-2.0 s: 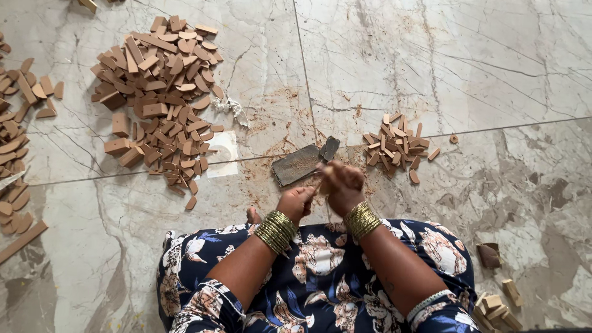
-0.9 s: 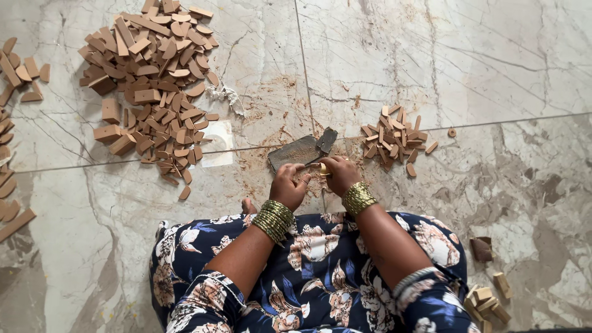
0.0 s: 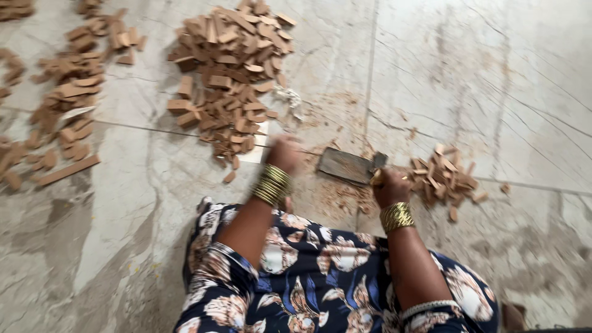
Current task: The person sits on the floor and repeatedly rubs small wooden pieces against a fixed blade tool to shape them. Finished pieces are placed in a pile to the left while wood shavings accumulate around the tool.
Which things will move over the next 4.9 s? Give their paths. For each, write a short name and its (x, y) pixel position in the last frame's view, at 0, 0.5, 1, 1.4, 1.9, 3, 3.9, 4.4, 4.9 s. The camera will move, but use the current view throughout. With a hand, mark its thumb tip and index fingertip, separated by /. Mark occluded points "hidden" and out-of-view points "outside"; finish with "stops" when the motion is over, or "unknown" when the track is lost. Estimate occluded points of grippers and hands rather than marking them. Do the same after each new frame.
folded sandpaper piece with yellow backing: (376, 177) (476, 193) (365, 199) (361, 195) (362, 198) (364, 198) (349, 205) (350, 211) (342, 217)
small rounded wooden piece: (229, 177) (271, 186) (314, 195) (349, 203) (350, 201) (354, 202) hidden hidden hidden
left hand: (301, 144)/(303, 140) (230, 175)/(225, 175) (320, 172)/(324, 169) (345, 199)/(344, 204) (345, 198)/(350, 200) (351, 207)/(351, 199) (343, 202)/(349, 207) (345, 199)/(348, 199) (340, 200)/(345, 204)
right hand: (374, 172)/(377, 166) (462, 184)/(469, 180) (361, 206)/(361, 186) (365, 201)/(356, 180) (368, 203)/(359, 185) (366, 207)/(363, 183) (354, 214)/(349, 187) (359, 218)/(349, 186) (349, 216)/(342, 193)

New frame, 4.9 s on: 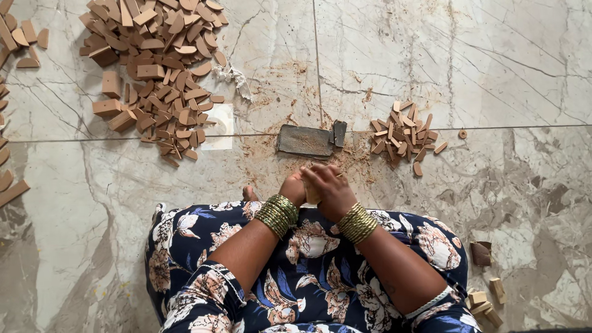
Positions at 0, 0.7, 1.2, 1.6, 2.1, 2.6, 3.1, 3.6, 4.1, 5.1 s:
folded sandpaper piece with yellow backing: (312, 191) (334, 169) (334, 167) (326, 174) (315, 188) (313, 189) (311, 191) (309, 194) (308, 193) hidden
left hand: (309, 174)/(314, 177) (316, 175)/(323, 178) (312, 169)/(320, 178) (313, 172)/(322, 178) (311, 167)/(318, 178) (307, 173)/(317, 181) (302, 167)/(312, 180) (301, 166)/(312, 184) (308, 174)/(317, 181) (289, 157)/(320, 168)
right hand: (319, 188)/(307, 167) (344, 179)/(333, 152) (341, 178)/(334, 151) (332, 180)/(322, 156) (318, 192)/(307, 167) (316, 192)/(302, 168) (311, 199)/(300, 170) (308, 201)/(298, 171) (313, 199)/(302, 167) (314, 185)/(300, 158)

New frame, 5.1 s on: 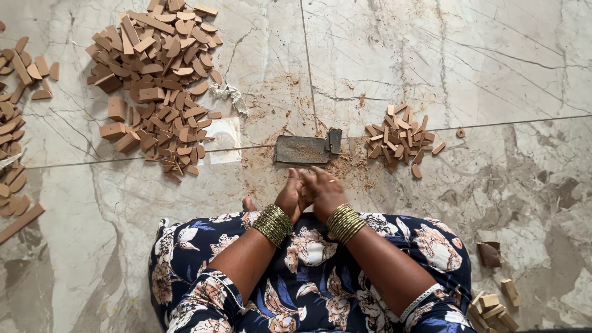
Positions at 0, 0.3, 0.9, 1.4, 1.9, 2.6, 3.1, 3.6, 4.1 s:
folded sandpaper piece with yellow backing: hidden hidden (319, 181) (312, 182) (316, 180) (309, 198) (306, 193) (317, 183) (311, 192)
left hand: (289, 167)/(321, 176) (289, 171)/(318, 178) (284, 168)/(310, 172) (285, 170)/(305, 173) (280, 169)/(302, 172) (283, 169)/(306, 172) (284, 170)/(310, 170) (293, 175)/(304, 164) (305, 176)/(317, 176)
right hand: (316, 193)/(300, 167) (307, 200)/(294, 169) (321, 187)/(316, 157) (328, 195)/(315, 160) (333, 197)/(318, 163) (306, 204)/(301, 186) (312, 202)/(301, 175) (317, 189)/(312, 167) (322, 198)/(306, 168)

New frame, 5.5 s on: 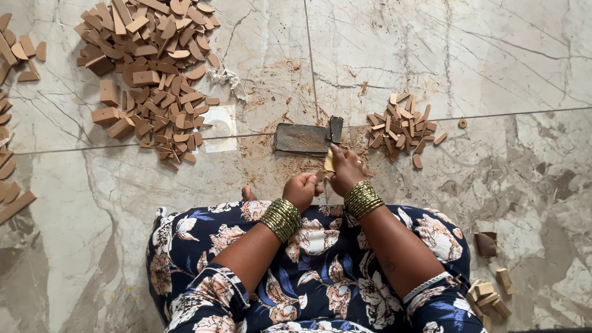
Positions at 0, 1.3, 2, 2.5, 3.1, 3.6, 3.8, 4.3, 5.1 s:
folded sandpaper piece with yellow backing: (329, 162) (319, 168) (316, 176) (310, 178) (322, 172) (322, 164) (333, 153) (424, 123) (349, 168)
small rounded wooden piece: (319, 176) (308, 170) hidden hidden (313, 175) (307, 168) hidden hidden hidden
left hand: (316, 177)/(321, 181) (306, 170)/(310, 174) (308, 173)/(313, 177) (305, 174)/(312, 174) (309, 168)/(317, 175) (301, 164)/(311, 168) (319, 161)/(326, 168) (357, 162)/(357, 153) (198, 152)/(171, 136)
right hand: (340, 178)/(330, 145) (328, 177)/(315, 146) (325, 181)/(309, 156) (321, 183)/(304, 159) (328, 181)/(313, 164) (325, 173)/(322, 156) (334, 156)/(334, 150) (417, 122)/(427, 112) (348, 175)/(346, 161)

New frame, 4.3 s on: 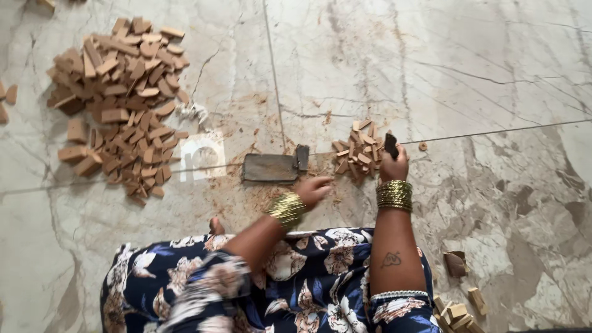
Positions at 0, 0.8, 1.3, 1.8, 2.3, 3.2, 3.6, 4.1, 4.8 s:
folded sandpaper piece with yellow backing: (391, 146) (325, 192) (334, 189) (311, 192) (293, 203) (307, 188) (313, 181) (313, 184) (308, 182)
flat elongated wooden piece: hidden hidden hidden (249, 153) (286, 199) (289, 194) (293, 196) stops
left hand: (330, 187)/(331, 177) (174, 184)/(146, 169) (178, 176)/(166, 171) (244, 156)/(246, 149) (285, 189)/(289, 197) (287, 189)/(288, 201) (290, 190)/(289, 203) (290, 188)/(285, 205) (297, 196)/(298, 209)
right hand: (384, 146)/(393, 136) (325, 199)/(322, 186) (332, 195)/(330, 183) (306, 202)/(303, 180) (300, 205)/(290, 180) (308, 191)/(301, 167) (320, 191)/(308, 169) (326, 197)/(310, 174) (303, 187)/(299, 183)

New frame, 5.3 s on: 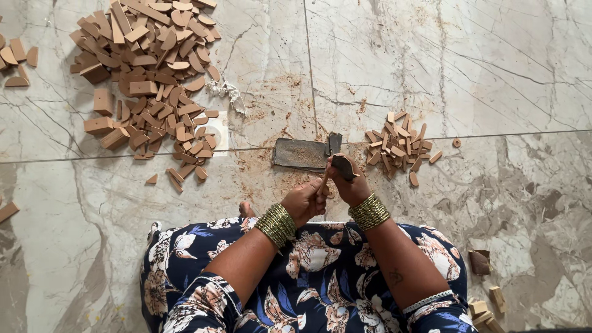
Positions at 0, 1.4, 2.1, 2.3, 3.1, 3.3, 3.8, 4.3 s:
folded sandpaper piece with yellow backing: (343, 167) (332, 167) (315, 184) (330, 173) (323, 164) (315, 171) (326, 169) (349, 157)
flat elongated wooden piece: (324, 180) (311, 179) (318, 180) (320, 181) (308, 172) (310, 172) (314, 169) (319, 167)
left hand: (317, 180)/(324, 192) (307, 174)/(302, 190) (308, 179)/(312, 192) (317, 179)/(315, 188) (305, 169)/(309, 165) (311, 179)/(316, 177) (316, 165)/(321, 178) (317, 169)/(325, 168)
right hand: (329, 168)/(331, 157) (329, 170)/(331, 150) (319, 186)/(309, 172) (334, 175)/(327, 169) (330, 173)/(326, 162) (324, 169)/(325, 167) (332, 179)/(332, 171) (343, 162)/(345, 141)

